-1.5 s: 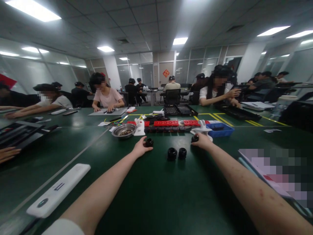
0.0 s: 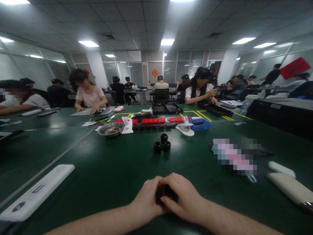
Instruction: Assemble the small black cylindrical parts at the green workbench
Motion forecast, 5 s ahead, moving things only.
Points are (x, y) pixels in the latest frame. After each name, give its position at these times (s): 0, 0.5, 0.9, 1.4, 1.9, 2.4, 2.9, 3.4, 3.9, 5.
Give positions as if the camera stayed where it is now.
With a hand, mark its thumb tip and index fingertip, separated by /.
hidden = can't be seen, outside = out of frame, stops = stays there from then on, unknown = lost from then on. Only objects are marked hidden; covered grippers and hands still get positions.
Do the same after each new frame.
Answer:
black cylindrical part: (165, 193) (164, 189) (163, 188) stops
left hand: (169, 207)/(166, 189) (168, 205)/(167, 180) (166, 202)/(166, 178) (166, 202)/(165, 178) (165, 202)/(164, 175) (164, 205)/(163, 170) (163, 205)/(163, 171) (164, 204)/(163, 185) (165, 205)/(163, 184) (166, 201)/(163, 181)
right hand: (165, 201)/(158, 188) (173, 203)/(159, 179) (171, 196)/(162, 176) (169, 199)/(162, 172) (165, 197)/(160, 174) (163, 194)/(164, 174) (163, 194)/(162, 178) (162, 194)/(162, 175) (164, 192)/(161, 175) (169, 198)/(159, 175)

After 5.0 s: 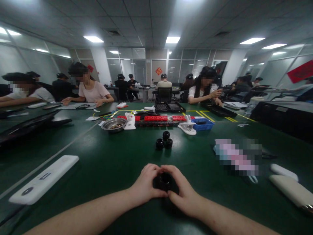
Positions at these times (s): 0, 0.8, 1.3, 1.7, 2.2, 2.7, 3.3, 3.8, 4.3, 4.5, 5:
left hand: (167, 195)/(165, 176) (166, 196)/(162, 182) stops
right hand: (171, 192)/(162, 170) (166, 184)/(166, 162) (163, 187)/(166, 176) (165, 186)/(165, 174) (168, 185)/(160, 176) (169, 181)/(162, 169) (166, 184)/(165, 170) (167, 184)/(161, 174) (170, 181)/(161, 171) (166, 184)/(166, 170) (165, 186)/(163, 175)

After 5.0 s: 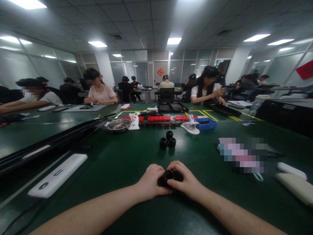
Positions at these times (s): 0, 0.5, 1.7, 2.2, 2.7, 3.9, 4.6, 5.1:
right hand: (169, 182)/(168, 172) (171, 182)/(166, 173) (169, 181)/(169, 173) (172, 178)/(167, 166) (170, 180)/(169, 164) (171, 180)/(166, 171) (170, 182)/(170, 170) (171, 184)/(170, 170)

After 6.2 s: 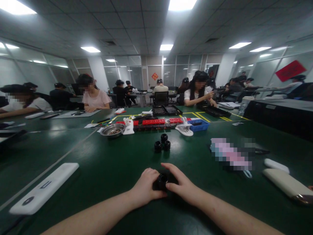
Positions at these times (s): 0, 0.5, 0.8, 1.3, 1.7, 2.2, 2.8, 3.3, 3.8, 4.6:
right hand: (166, 185)/(161, 166) (163, 183)/(165, 172) (166, 184)/(163, 167) (166, 183)/(162, 166) (165, 184)/(161, 166) (165, 185)/(163, 175) (167, 185)/(160, 168) (167, 183)/(162, 166) (165, 183)/(164, 170) (166, 184)/(163, 164)

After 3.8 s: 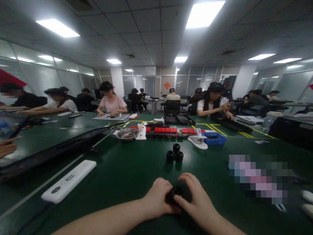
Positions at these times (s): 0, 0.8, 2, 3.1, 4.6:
right hand: (179, 197)/(177, 183) (180, 199)/(176, 176) (180, 200)/(172, 185) (178, 194)/(177, 180) (177, 196)/(179, 190)

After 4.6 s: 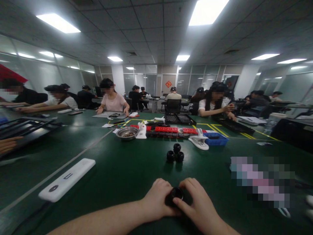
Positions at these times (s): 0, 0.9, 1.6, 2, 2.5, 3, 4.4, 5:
right hand: (178, 199)/(179, 192) (178, 200)/(178, 189) (182, 202)/(178, 179) (181, 202)/(176, 184) (178, 198)/(174, 186) (179, 200)/(175, 182) (178, 202)/(173, 183) (178, 197)/(177, 182)

